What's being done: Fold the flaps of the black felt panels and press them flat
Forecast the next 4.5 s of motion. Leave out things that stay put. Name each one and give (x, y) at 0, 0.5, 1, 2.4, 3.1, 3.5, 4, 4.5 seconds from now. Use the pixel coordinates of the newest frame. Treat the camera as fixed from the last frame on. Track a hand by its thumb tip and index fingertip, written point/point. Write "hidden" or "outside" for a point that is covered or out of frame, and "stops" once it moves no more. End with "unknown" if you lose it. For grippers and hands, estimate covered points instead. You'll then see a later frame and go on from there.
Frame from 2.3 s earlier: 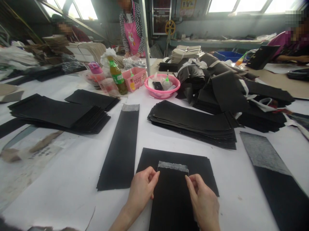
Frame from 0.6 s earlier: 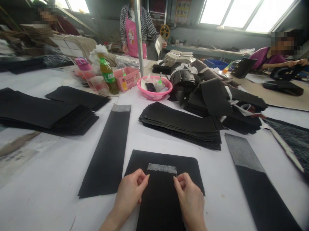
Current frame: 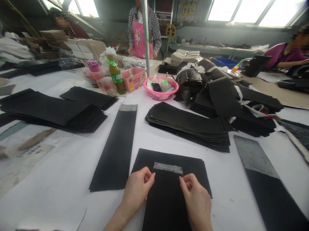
long black felt panel: (166, 202) (166, 203) (166, 204) (167, 214) (166, 210) (166, 212) (166, 216) (164, 217)
left hand: (155, 173)/(150, 183) (155, 172)/(150, 183) (154, 173)/(149, 183) (156, 179)/(164, 172) (153, 181)/(163, 172) (152, 181)/(162, 173) (152, 182)/(162, 175) (153, 178)/(161, 175)
right hand: (182, 178)/(184, 186) (182, 177)/(184, 185) (182, 177)/(184, 185) (193, 179)/(192, 179) (183, 187)/(181, 176) (183, 186)/(180, 175) (185, 176)/(182, 169) (174, 170)/(169, 169)

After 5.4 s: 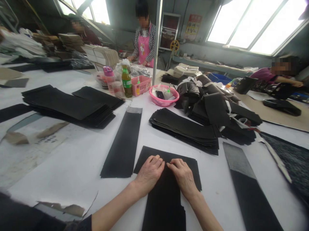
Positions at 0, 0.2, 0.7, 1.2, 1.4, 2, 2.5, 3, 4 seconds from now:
left hand: (160, 168)/(165, 163) (160, 168)/(166, 163) (161, 170)/(167, 163) (160, 168)/(167, 163) (160, 169)/(168, 163) (161, 169)/(169, 164) (163, 170)/(172, 164) (163, 172)/(173, 165) (164, 171)/(175, 164)
right hand: (172, 168)/(168, 166) (172, 168)/(168, 165) (173, 169)/(168, 165) (174, 168)/(170, 165) (175, 169)/(170, 166) (178, 169)/(173, 166) (180, 169)/(174, 165) (184, 169)/(176, 166) (184, 169)/(177, 166)

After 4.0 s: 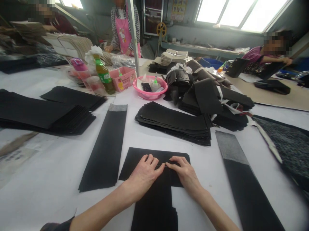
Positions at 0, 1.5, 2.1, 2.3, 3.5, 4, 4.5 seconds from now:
long black felt panel: (156, 204) (151, 208) (151, 207) (151, 206) (152, 205) stops
left hand: (153, 172)/(164, 163) (141, 167)/(145, 164) (140, 166)/(145, 165) (141, 165)/(144, 165) (140, 166)/(144, 166) (139, 167)/(145, 163) (138, 167)/(144, 163)
right hand: (175, 167)/(167, 164) (153, 168)/(147, 162) (153, 167)/(147, 162) (153, 168)/(147, 162) (154, 168)/(146, 164) (155, 168)/(149, 164) (164, 168)/(155, 165)

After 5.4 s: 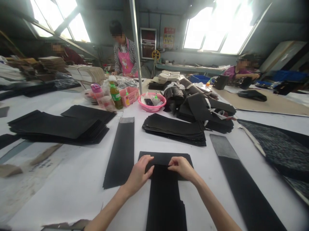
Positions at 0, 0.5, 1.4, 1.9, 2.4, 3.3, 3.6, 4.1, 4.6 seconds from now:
long black felt panel: (165, 202) (167, 208) (167, 217) (168, 222) outside outside outside outside outside
left hand: (153, 166)/(155, 159) (166, 170)/(166, 173) (160, 179)/(159, 184) (167, 184)/(167, 188) (166, 201)/(168, 204) (155, 210)/(157, 217) (150, 195)/(154, 193) (175, 209)/(174, 211) (173, 214)/(174, 220)
right hand: (169, 168)/(171, 168) (170, 174)/(167, 174) (203, 182)/(198, 184) (190, 186)/(184, 177) (175, 198)/(175, 204) (182, 214)/(184, 226) (185, 211)/(188, 223) (181, 210)/(183, 216) (189, 213)/(189, 222)

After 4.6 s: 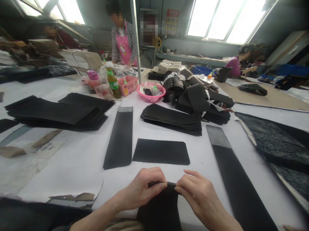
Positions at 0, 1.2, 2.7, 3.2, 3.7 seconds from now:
long black felt panel: (161, 214) (158, 203) (193, 140) (178, 116) (174, 118)
left hand: (166, 186)/(167, 191) (158, 178)/(162, 182) (142, 150)/(143, 148) (146, 101)/(145, 101) (111, 137)/(112, 133)
right hand: (180, 186)/(180, 193) (191, 181)/(188, 181) unknown

